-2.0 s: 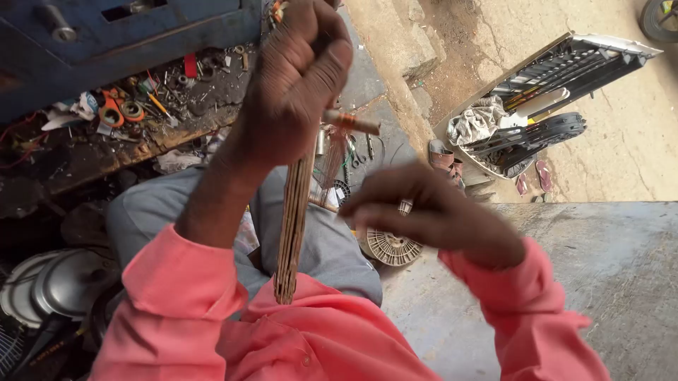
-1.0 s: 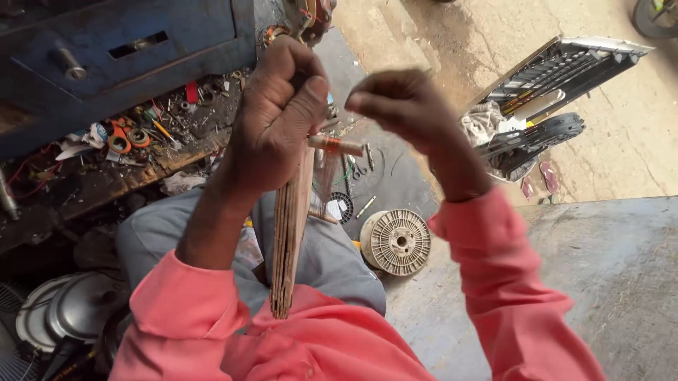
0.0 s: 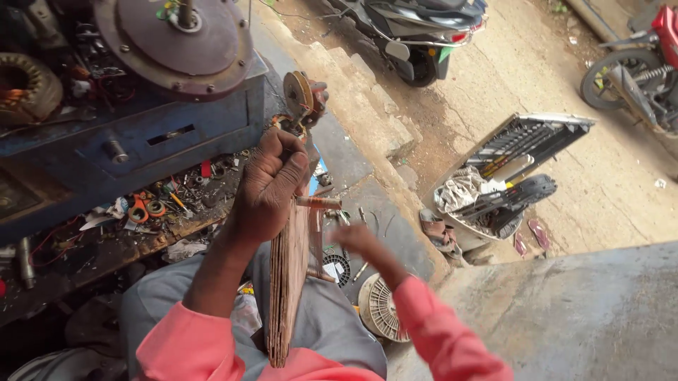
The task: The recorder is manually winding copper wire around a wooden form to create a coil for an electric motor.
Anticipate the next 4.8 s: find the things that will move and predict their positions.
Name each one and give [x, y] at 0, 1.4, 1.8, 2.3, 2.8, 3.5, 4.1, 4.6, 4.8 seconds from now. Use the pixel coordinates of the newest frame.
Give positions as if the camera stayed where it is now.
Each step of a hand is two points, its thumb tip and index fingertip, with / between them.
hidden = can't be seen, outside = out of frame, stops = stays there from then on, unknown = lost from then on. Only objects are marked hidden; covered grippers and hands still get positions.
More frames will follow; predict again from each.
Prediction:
wooden winding board with pegs: [288, 270] [295, 262] [299, 273] [284, 254] [295, 265] [289, 261] [274, 252] [296, 277] [280, 264]
copper wire coil: [316, 233] [310, 228] [325, 233] [321, 222] [324, 224] [320, 217] [315, 211] [334, 227] [328, 213]
left hand: [302, 158]/[302, 159] [302, 151]/[299, 152] [321, 161]/[320, 162] [299, 136]/[295, 146] [323, 149]/[324, 159] [301, 135]/[299, 164] [276, 133]/[276, 164] [317, 151]/[326, 162] [289, 134]/[289, 163]
right hand: [332, 235]/[336, 241] [322, 310]/[318, 305] [350, 269]/[339, 268] [329, 281]/[325, 284] [352, 184]/[350, 184] [335, 324]/[326, 319] [333, 287]/[333, 291] [353, 172]/[348, 175] [334, 278]/[332, 281]

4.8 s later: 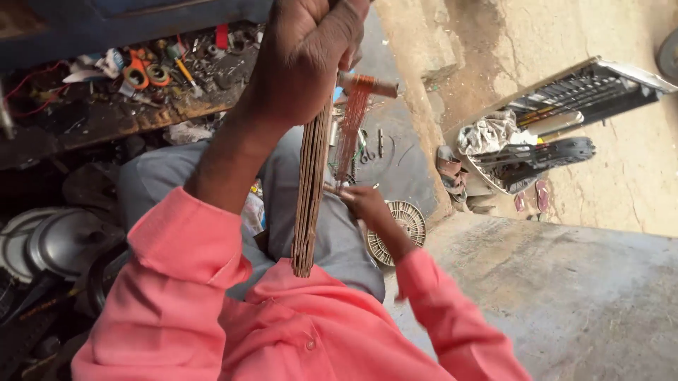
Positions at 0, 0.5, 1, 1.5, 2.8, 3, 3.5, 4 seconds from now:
wooden winding board with pegs: [312, 175] [329, 193] [325, 179] [324, 203] [343, 203] [342, 205] [343, 192] [332, 198]
copper wire coil: [352, 125] [363, 145] [364, 130] [341, 160] [361, 162] [359, 164] [336, 156] [322, 154]
left hand: outside/[350, 44] [398, 39]/[395, 42] [387, 9]/[370, 55] [378, 62]/[367, 70] [374, 96]/[371, 95] [370, 106]/[368, 107] [379, 83]/[374, 84] [374, 71]/[370, 75]
right hand: [344, 195]/[341, 197] [400, 75]/[397, 76] [349, 241]/[343, 232] [353, 189]/[342, 181] [356, 265]/[346, 262] [393, 101]/[389, 93] [327, 253]/[323, 246] [339, 180]/[332, 176]

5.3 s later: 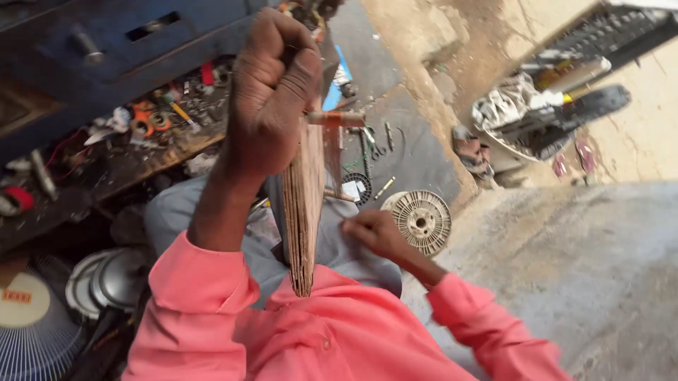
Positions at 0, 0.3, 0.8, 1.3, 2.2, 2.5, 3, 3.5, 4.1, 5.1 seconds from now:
wooden winding board with pegs: [303, 196] [318, 207] [303, 189] [322, 206] [301, 201] [304, 191] [303, 209] [316, 220] [299, 196] [291, 195]
copper wire coil: [333, 148] [351, 159] [332, 150] [341, 160] [325, 154] [330, 149] [330, 160] [347, 168] [327, 150] [316, 149]
left hand: [312, 55]/[308, 63] [347, 74]/[342, 83] [311, 56]/[309, 60] [345, 88]/[341, 89] [313, 78]/[309, 79] [302, 52]/[300, 56] [317, 92]/[315, 92] [342, 102]/[338, 104] [295, 65]/[293, 69] [270, 64]/[265, 69]
right hand: [351, 231]/[345, 228] [372, 212]/[364, 203] [348, 210]/[344, 212] [362, 80]/[358, 82] [345, 149]/[342, 149] [338, 252]/[330, 243] [344, 154]/[354, 159] [365, 200]/[357, 198] [338, 259]/[332, 249] [346, 221]/[343, 214]

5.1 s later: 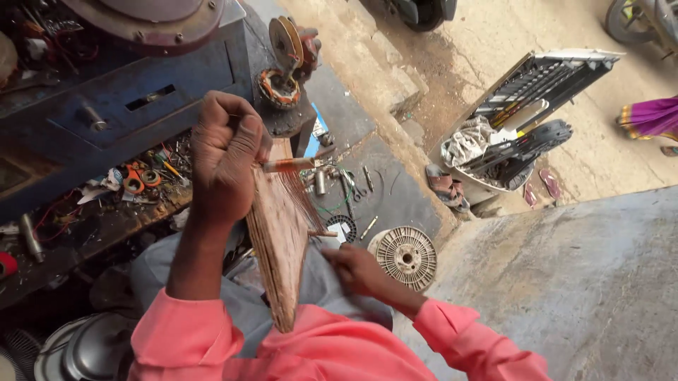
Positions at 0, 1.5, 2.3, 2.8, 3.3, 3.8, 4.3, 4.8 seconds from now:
wooden winding board with pegs: [279, 228] [285, 242] [288, 248] [290, 235] [272, 229] [292, 243] [278, 236] [274, 245]
copper wire coil: [299, 193] [309, 202] [316, 206] [313, 198] [297, 197] [317, 202] [309, 200] [311, 204]
left hand: [254, 118]/[250, 122] [282, 146]/[281, 148] [291, 152]/[290, 151] [287, 136]/[284, 137] [246, 117]/[243, 120] [301, 144]/[300, 144] [266, 122]/[264, 123] [271, 144]/[268, 144]
right hand: [333, 258]/[329, 252] [335, 210]/[328, 209] [332, 190]/[326, 189] [327, 278]/[318, 273] [328, 244]/[326, 244] [327, 143]/[326, 142] [325, 284]/[319, 278] [336, 209]/[325, 205]

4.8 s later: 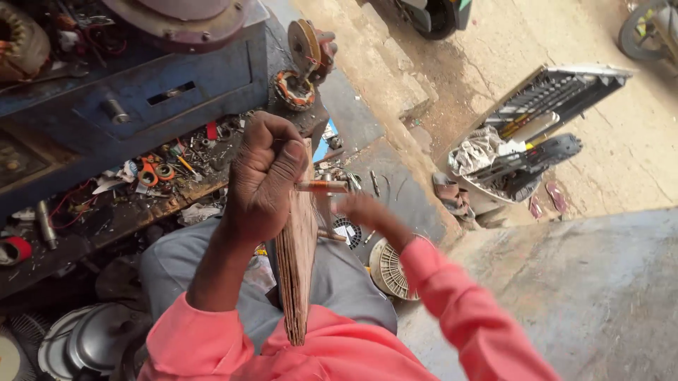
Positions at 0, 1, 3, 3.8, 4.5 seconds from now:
wooden winding board with pegs: [296, 243] [295, 238] [317, 212] [299, 216] [308, 251]
copper wire coil: [322, 205] [308, 205] [328, 185] [358, 257] [325, 221]
left hand: [298, 143]/[296, 143] [271, 150]/[269, 151] [311, 128]/[311, 134] [278, 131]/[280, 137] [312, 160]/[310, 162]
right hand: [347, 212]/[336, 207] [341, 240]/[340, 241] [544, 169]/[553, 140] outside [361, 180]/[344, 157]

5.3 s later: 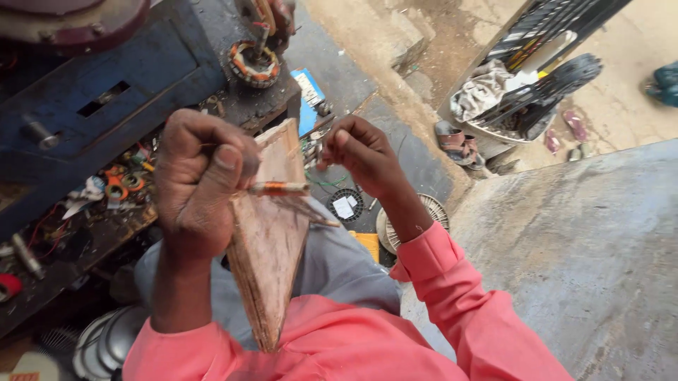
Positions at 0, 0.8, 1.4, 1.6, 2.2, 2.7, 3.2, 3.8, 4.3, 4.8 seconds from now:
wooden winding board with pegs: [269, 233] [270, 226] [251, 222] [262, 225] [258, 243] [274, 246] [242, 220] [256, 239] [265, 231] [242, 220]
copper wire coil: [293, 203] [276, 202] [276, 176] [284, 173] [298, 181] [298, 186] [282, 171] [308, 174] [288, 189] [291, 160]
left hand: [232, 151]/[231, 154] [220, 155]/[219, 161] [175, 103]/[179, 113] [194, 101]/[194, 107] [219, 123]/[220, 127] [262, 124]/[262, 124] [166, 99]/[165, 101] [230, 116]/[228, 118] [242, 106]/[239, 107] [170, 92]/[171, 96]
right hand: [344, 136]/[336, 145] [304, 184]/[309, 187] [330, 222]/[327, 218] [320, 258]/[312, 254] [337, 209]/[329, 209] [310, 199]/[306, 205] [336, 234]/[334, 232] [329, 171]/[333, 176] [317, 225]/[306, 225] [342, 220]/[338, 218]

